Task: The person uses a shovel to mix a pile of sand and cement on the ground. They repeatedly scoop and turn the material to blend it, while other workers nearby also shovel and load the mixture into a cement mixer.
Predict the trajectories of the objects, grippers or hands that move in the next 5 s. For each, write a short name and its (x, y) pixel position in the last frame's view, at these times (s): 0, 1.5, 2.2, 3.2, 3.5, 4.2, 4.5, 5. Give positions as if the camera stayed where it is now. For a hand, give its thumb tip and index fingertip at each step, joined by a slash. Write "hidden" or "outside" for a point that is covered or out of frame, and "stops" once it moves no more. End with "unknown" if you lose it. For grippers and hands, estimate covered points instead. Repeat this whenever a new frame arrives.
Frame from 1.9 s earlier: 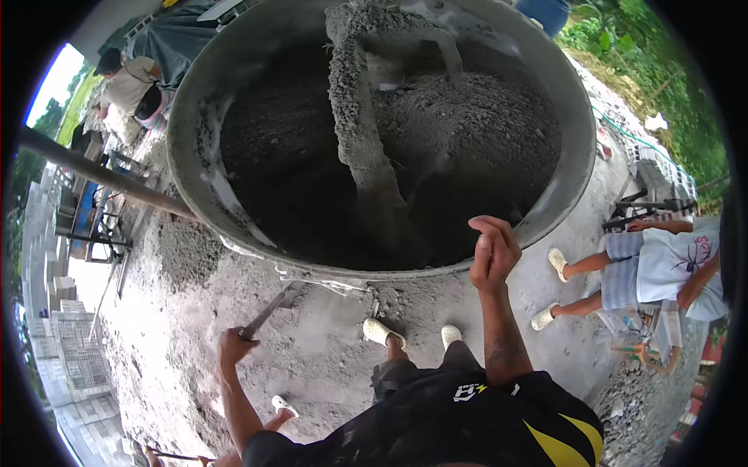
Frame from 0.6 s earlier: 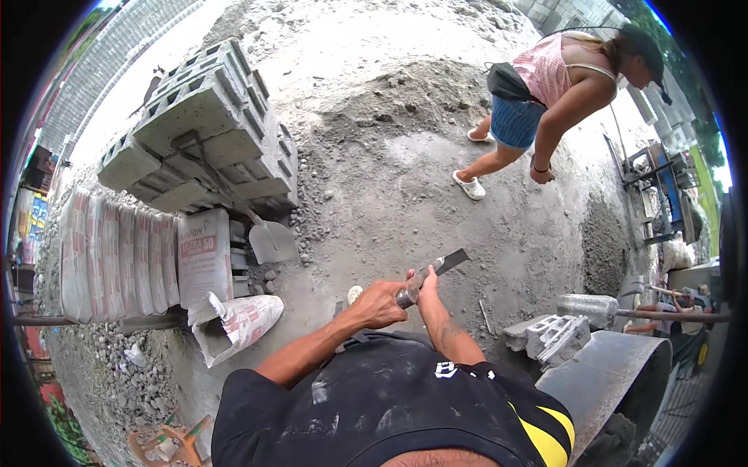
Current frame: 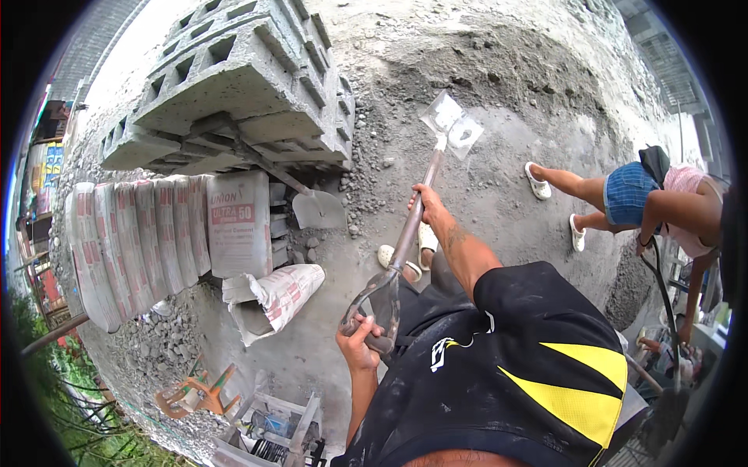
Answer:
metal D-handle shovel with square blade: (421, 201) (443, 149) (488, 295) outside outside (589, 397) (499, 273) (398, 246)
left hand: (370, 319)/(361, 317) (382, 251)/(376, 252) (328, 286)/(324, 282) (479, 436)/(479, 435) (456, 418)/(456, 418) (406, 340)/(404, 336) (352, 354)/(349, 353) (352, 343)/(348, 348)
right hand: (414, 187)/(416, 191) (425, 163)/(426, 165) (457, 278)/(456, 281) outside outside/(517, 464) (579, 416)/(579, 407) (482, 263)/(478, 267) (383, 267)/(385, 271)

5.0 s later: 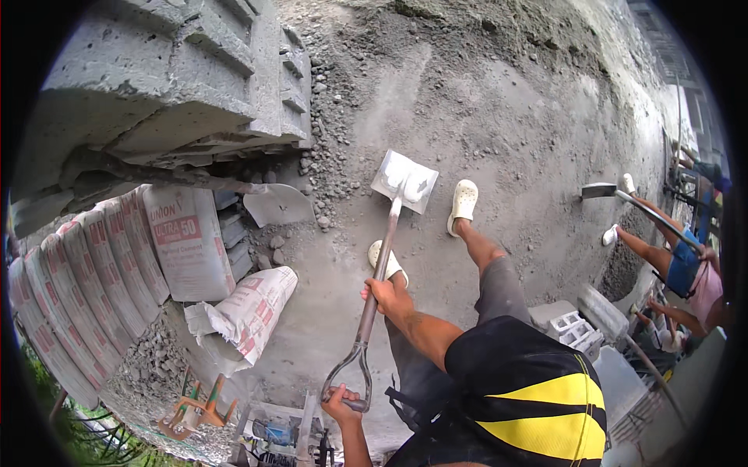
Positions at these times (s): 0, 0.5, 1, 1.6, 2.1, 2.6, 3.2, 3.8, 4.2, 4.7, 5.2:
metal D-handle shovel with square blade: (383, 257) (460, 71) (419, 84) (434, 85) (510, 143) (615, 264) (618, 428) (642, 395) (580, 341) (421, 252) (393, 82)
left hand: (342, 388)/(338, 395) (445, 135)/(442, 139) (361, 155)/(358, 159) (347, 185)/(341, 184) (380, 186)/(370, 180) (541, 165)/(537, 154) (623, 392)/(628, 397) (586, 372)/(582, 367) (441, 429)/(435, 431) (430, 380)/(428, 387) (402, 148)/(401, 155)
right hand: (366, 284)/(369, 286) (444, 88)/(446, 94) (436, 72)/(450, 84) (416, 93)/(417, 95) (485, 141)/(487, 143) (618, 249)/(616, 252) (613, 420)/(615, 418) (659, 397)/(657, 393) (588, 294)/(583, 298) (414, 260)/(416, 262) (391, 99)/(394, 100)

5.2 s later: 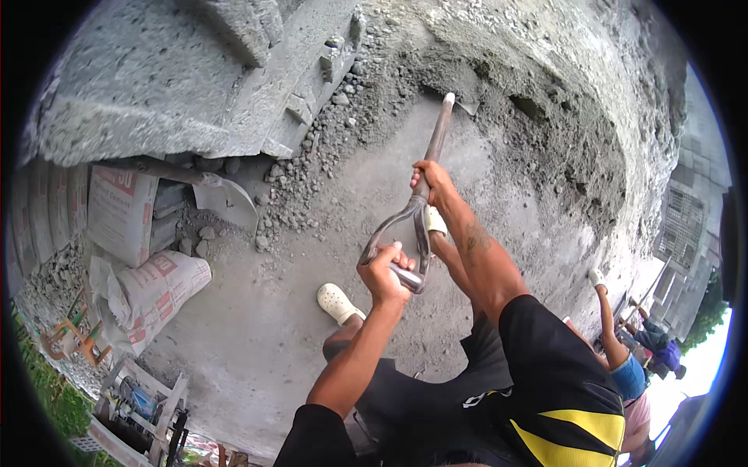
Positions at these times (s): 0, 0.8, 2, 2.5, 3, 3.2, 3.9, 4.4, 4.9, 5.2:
metal D-handle shovel with square blade: (432, 155) (437, 161) (427, 339) outside outside outside (328, 334) (393, 126) (423, 177) (428, 260)
left hand: (396, 244)/(390, 252) (399, 290)/(387, 289) (229, 425)/(221, 421) outside outside outside (296, 458)/(291, 462) (347, 263)/(337, 272) (338, 347)/(331, 351) (273, 411)/(267, 413)
right hand: (414, 164)/(416, 167) (421, 158)/(421, 169) (382, 320)/(383, 323) outside outside outside (319, 344)/(320, 348) (378, 136)/(379, 139) (402, 184)/(402, 188) (395, 253)/(394, 258)

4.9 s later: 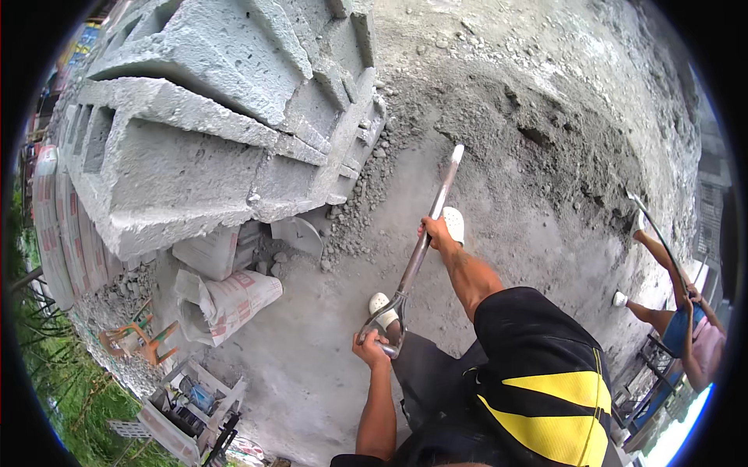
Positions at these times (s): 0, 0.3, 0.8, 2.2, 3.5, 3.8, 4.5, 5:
metal D-handle shovel with square blade: (434, 214) (432, 270) (453, 395) (411, 406) (398, 203) (406, 216) (463, 399) outside
left hand: (374, 333)/(369, 336) (324, 377)/(319, 378) (297, 416)/(293, 413) (321, 450)/(316, 451) (374, 277)/(369, 283) (360, 316)/(356, 320) (323, 387)/(318, 382) outside
right hand: (423, 219)/(423, 222) (414, 268)/(414, 271) (433, 374)/(432, 373) (406, 380)/(405, 380) (403, 188)/(405, 191) (402, 218)/(404, 221) (450, 370)/(450, 369) outside

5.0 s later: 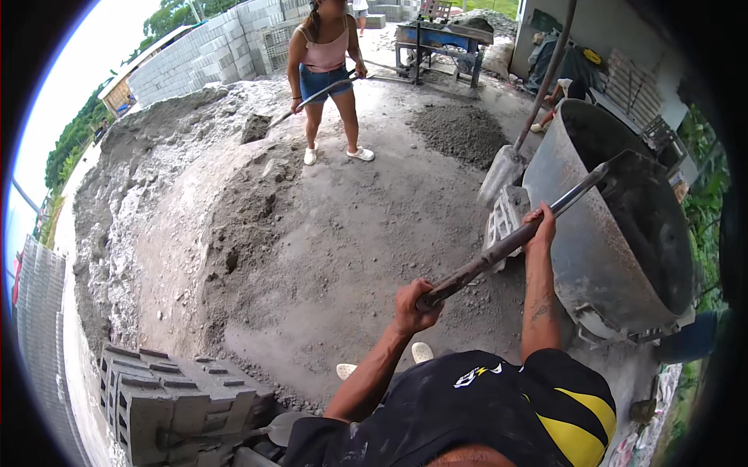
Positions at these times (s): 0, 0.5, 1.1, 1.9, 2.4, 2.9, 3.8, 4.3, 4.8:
metal D-handle shovel with square blade: (520, 236) (477, 241) (259, 323) (235, 310) (249, 304) (265, 319) (534, 203) (339, 231) (277, 316)
left hand: (428, 296)/(420, 292) (335, 386)/(332, 380) (304, 420)/(307, 423) (253, 348)/(254, 351) (277, 359)/(278, 362) (260, 421)/(259, 423) (427, 260)/(427, 248) (274, 335)/(271, 329) (292, 394)/(292, 398)
right hand: (538, 203)/(538, 212) (453, 258)/(443, 266) (264, 323)/(266, 323) (246, 315)/(248, 315) (257, 313)/(260, 313) (270, 334)/(273, 334) (554, 186)/(549, 188) (347, 205)/(351, 214) (288, 333)/(291, 332)

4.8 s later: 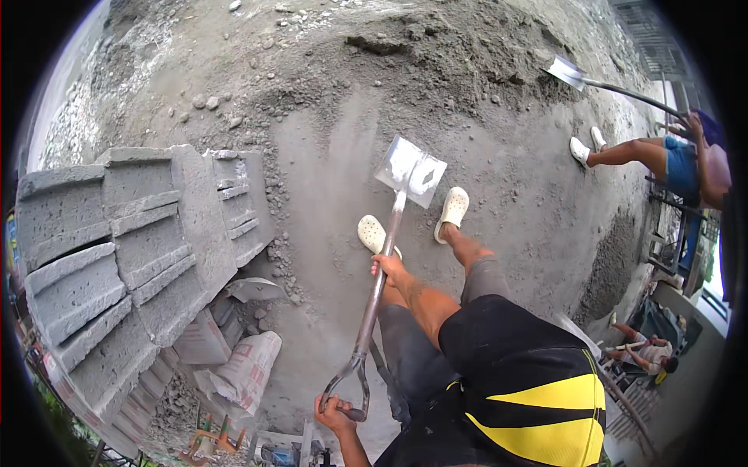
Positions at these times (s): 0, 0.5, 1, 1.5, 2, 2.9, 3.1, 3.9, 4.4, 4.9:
metal D-handle shovel with square blade: (387, 251) (412, 132) (420, 163) (411, 263) (538, 387) (575, 391) (574, 306) (381, 125) (399, 139) (415, 203)
left hand: (334, 403)/(327, 399) (361, 227)/(356, 232) (358, 280)/(354, 283) (291, 403)/(283, 400) (370, 400)/(370, 394) (478, 387)/(478, 377) (390, 355)/(382, 343) (337, 243)/(332, 248) (344, 271)/(340, 274) (260, 360)/(253, 358)
right hand: (369, 262)/(372, 263) (404, 135)/(406, 136) (407, 165)/(410, 166) (387, 258)/(391, 259) (537, 383)/(534, 383) (596, 375)/(587, 377) (584, 268)/(577, 274) (372, 137)/(373, 138) (388, 143)/(389, 144) (382, 198)/(385, 202)

